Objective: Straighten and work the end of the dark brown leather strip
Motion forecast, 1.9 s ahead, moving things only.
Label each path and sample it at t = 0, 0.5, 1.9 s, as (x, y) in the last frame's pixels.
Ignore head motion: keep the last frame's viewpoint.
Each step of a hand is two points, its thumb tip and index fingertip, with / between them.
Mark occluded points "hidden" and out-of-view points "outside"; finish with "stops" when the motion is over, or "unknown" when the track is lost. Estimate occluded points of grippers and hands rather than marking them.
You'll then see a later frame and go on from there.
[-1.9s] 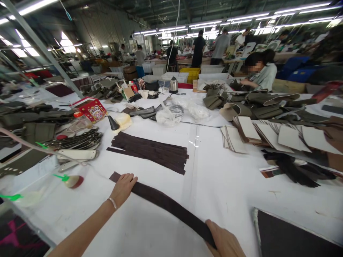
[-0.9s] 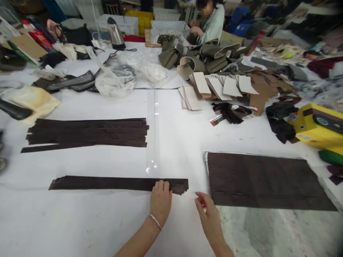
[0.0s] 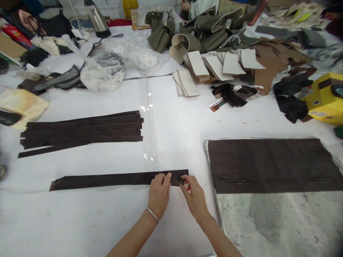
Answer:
narrow stack of dark brown leather strips: (121, 179) (121, 179) (124, 188)
left hand: (168, 183)/(171, 175) (169, 183)/(174, 174) (174, 201)/(163, 202)
right hand: (184, 185)/(182, 178) (182, 185)/(181, 185) (225, 203)/(209, 195)

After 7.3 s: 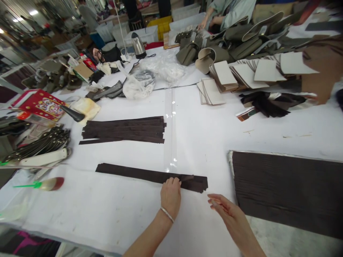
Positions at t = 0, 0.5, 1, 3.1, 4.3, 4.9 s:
narrow stack of dark brown leather strips: (150, 176) (143, 177) (142, 176) (161, 179) (149, 175) (150, 175)

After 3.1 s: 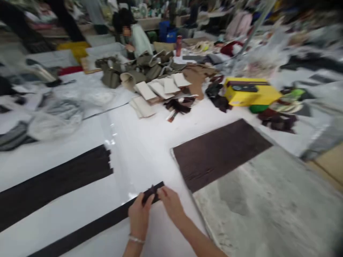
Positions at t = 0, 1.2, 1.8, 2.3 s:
narrow stack of dark brown leather strips: (102, 223) (86, 230) stops
right hand: (157, 190)/(156, 200) (156, 194)/(151, 191) (146, 196)/(143, 195) (153, 192)/(153, 187)

